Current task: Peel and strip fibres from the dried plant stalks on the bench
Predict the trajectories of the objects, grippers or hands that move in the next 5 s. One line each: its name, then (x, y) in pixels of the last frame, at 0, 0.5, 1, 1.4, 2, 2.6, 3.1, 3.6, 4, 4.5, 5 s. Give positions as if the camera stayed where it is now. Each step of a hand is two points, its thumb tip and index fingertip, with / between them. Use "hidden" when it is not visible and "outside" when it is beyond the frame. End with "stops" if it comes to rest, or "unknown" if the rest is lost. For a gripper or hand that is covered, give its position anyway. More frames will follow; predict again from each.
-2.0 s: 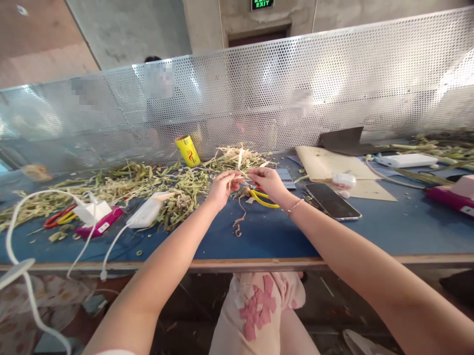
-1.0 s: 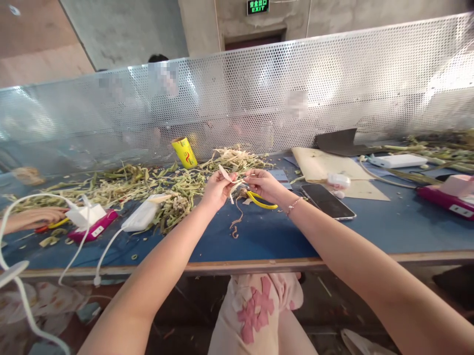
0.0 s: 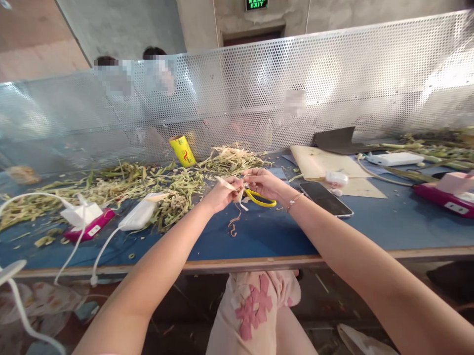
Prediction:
pale dried plant stalk strip: (238, 188) (244, 191) (239, 189) (240, 190) (238, 187) (239, 187) (234, 185) (234, 180) (236, 176) (239, 176) (241, 177)
left hand: (242, 181)/(240, 186) (243, 182)/(241, 183) (243, 178)/(241, 185) (244, 180)/(241, 185) (239, 176)/(235, 184) (243, 181)/(240, 182) (236, 178)/(234, 178) (235, 173)/(233, 177) (239, 177)/(236, 179) stops
right hand: (244, 180)/(245, 174) (244, 180)/(244, 175) (242, 182)/(243, 177) (242, 182)/(243, 177) (240, 179)/(238, 176) (243, 178)/(245, 179) (245, 179)/(240, 179) (240, 189)/(236, 181) (237, 186)/(239, 178) (242, 176)/(241, 177) (245, 171)/(247, 178)

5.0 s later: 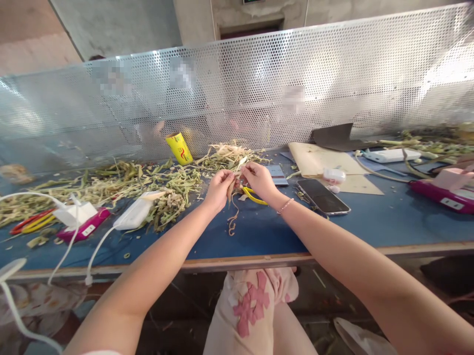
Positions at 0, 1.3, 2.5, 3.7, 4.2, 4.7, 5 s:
right hand: (241, 169)/(243, 176) (237, 173)/(239, 180) (238, 175)/(233, 176) (240, 166)/(236, 169) (236, 171)/(238, 177) (238, 173)/(240, 176) (240, 176)/(235, 175)

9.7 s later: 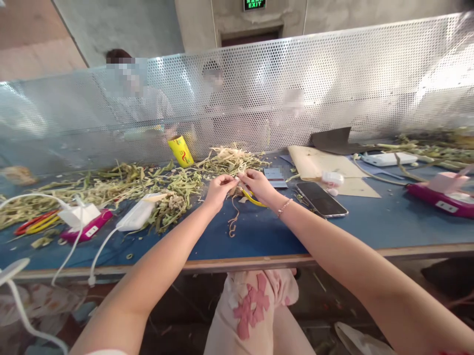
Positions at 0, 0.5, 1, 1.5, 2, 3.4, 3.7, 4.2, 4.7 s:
left hand: (239, 181)/(234, 183) (233, 182)/(226, 182) (234, 184)/(233, 181) (231, 183)/(227, 179) (235, 179)/(229, 178) (239, 173)/(237, 183) (234, 174)/(234, 183) (230, 176)/(231, 182) (231, 174)/(231, 179)

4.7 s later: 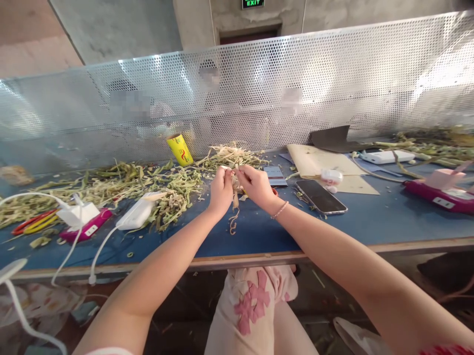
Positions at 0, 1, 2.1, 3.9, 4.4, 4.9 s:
pale dried plant stalk strip: (234, 178) (235, 180) (239, 177) (219, 194) stops
right hand: (236, 173)/(235, 178) (246, 166)/(246, 172) (250, 159)/(252, 166) unknown

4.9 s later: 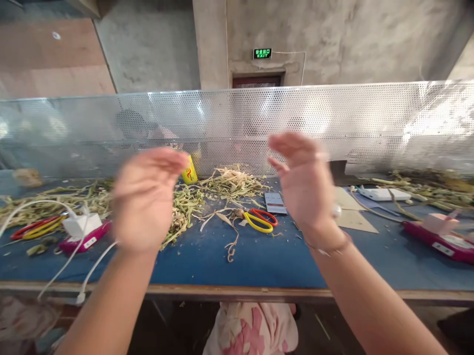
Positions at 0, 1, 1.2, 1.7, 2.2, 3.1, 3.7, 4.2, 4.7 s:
pale dried plant stalk strip: (219, 214) (224, 203) (229, 197) (228, 199) (230, 198) stops
left hand: (187, 178)/(198, 162) (218, 207)/(220, 203) (221, 200)/(224, 196) (232, 200)/(232, 197) (231, 198)/(232, 197) (234, 195)/(234, 199) (231, 193)/(230, 200) (230, 192)/(230, 197) (229, 190)/(229, 198)
right hand: (296, 158)/(265, 140) (232, 209)/(230, 211) (236, 204)/(233, 207) (235, 208)/(231, 208) (233, 199)/(232, 202) (238, 197)/(239, 203) (237, 198)/(236, 202) (242, 191)/(243, 200) (238, 195)/(239, 201)

